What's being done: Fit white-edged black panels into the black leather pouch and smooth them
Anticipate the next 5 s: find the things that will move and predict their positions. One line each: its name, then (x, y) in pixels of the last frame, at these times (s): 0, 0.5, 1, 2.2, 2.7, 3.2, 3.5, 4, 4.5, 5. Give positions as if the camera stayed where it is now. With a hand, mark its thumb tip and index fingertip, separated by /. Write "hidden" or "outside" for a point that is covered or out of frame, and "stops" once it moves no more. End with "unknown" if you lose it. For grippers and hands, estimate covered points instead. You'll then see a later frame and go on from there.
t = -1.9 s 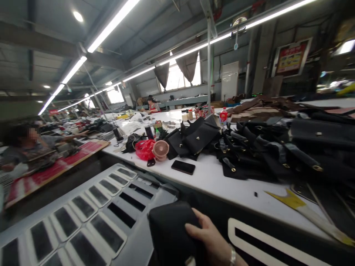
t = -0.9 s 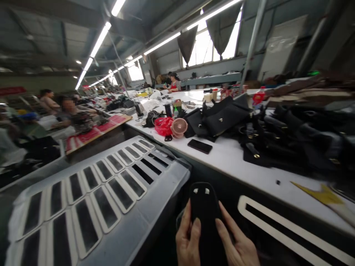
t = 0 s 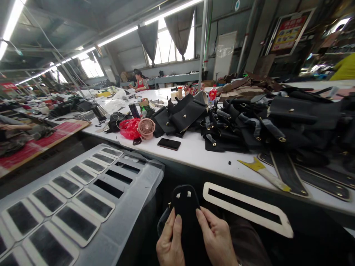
black leather pouch: (187, 225) (187, 231) (186, 231) (188, 242) (210, 222) (216, 231) (218, 233) (203, 246) (200, 238) (199, 240)
white-edged black panel: (186, 217) (186, 223) (185, 223) (187, 214) (197, 242) (201, 259) (203, 265) (199, 243) (197, 237) (198, 237)
left hand: (177, 217)/(175, 210) (171, 221)/(169, 205) (175, 208)/(172, 196) (168, 201)/(187, 205) (190, 209)/(194, 209) (191, 211)/(195, 212) (192, 209)/(195, 209) (174, 202)/(191, 206) (178, 202)/(189, 201) (179, 202)/(188, 201)
right hand: (196, 211)/(190, 211) (197, 213)/(194, 200) (193, 220)/(194, 201) (198, 222)/(191, 225) outside unknown

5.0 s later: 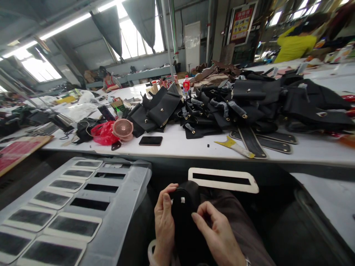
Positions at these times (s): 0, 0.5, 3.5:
black leather pouch: (186, 222) (181, 224) (175, 236)
white-edged black panel: (185, 220) (178, 222) (172, 230)
left hand: (164, 194)/(173, 190) (159, 200)/(164, 190) unknown
right hand: (194, 211)/(199, 222) (189, 212)/(191, 213) (165, 204)/(168, 184)

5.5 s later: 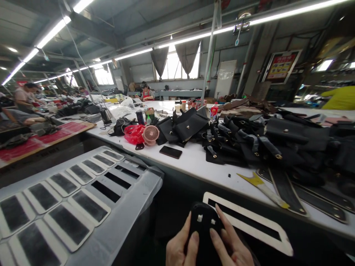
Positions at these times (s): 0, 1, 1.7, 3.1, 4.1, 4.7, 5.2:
black leather pouch: (204, 236) (199, 239) (211, 241) (203, 247) (199, 243) (190, 248) (190, 246)
white-edged black panel: (205, 238) (199, 238) (207, 236) (201, 251) (199, 243) (189, 242) (189, 241)
left hand: (192, 233)/(189, 212) (184, 223)/(194, 207) (186, 227)/(199, 215) (187, 225)/(185, 209) (188, 235)/(188, 218) (179, 235)/(177, 222) (178, 237)/(176, 226)

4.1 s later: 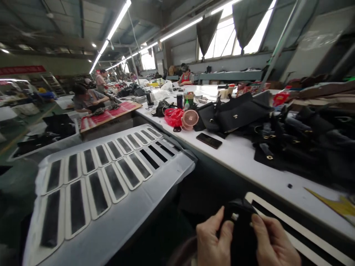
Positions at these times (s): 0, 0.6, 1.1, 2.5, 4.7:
black leather pouch: (242, 236) (226, 234) (225, 233) (244, 240) (263, 245)
white-edged black panel: (242, 236) (225, 229) (225, 228) (245, 241) outside
left hand: (229, 223)/(230, 209) (216, 218)/(213, 206) (213, 219)/(210, 209) (223, 199)/(237, 197) (254, 241)/(247, 212)

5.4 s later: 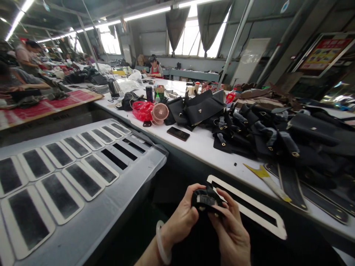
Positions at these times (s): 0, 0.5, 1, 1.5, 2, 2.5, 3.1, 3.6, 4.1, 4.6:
black leather pouch: (205, 225) (208, 221) (204, 221) (198, 214) (197, 216) (196, 218) (198, 219) (200, 220) (197, 213) (198, 214)
white-edged black panel: (206, 205) (208, 212) (204, 216) (197, 211) (196, 213) (198, 202) (199, 214) (200, 215) (195, 210) (198, 210)
left hand: (198, 213)/(205, 190) (212, 215)/(207, 191) (201, 201)/(200, 189) (192, 193)/(190, 186) (183, 189)/(189, 186) (180, 190)/(191, 186) (182, 190)/(193, 187) (196, 201)/(195, 188) (194, 196)/(190, 185) (194, 190)/(193, 190)
right hand: (212, 213)/(209, 210) (215, 209)/(217, 201) (214, 206)/(217, 195) (208, 209)/(207, 204) (210, 206)/(209, 199) (210, 208)/(210, 216) (211, 198)/(212, 208) (212, 197)/(214, 199) (204, 199)/(203, 201) (204, 193)/(204, 205)

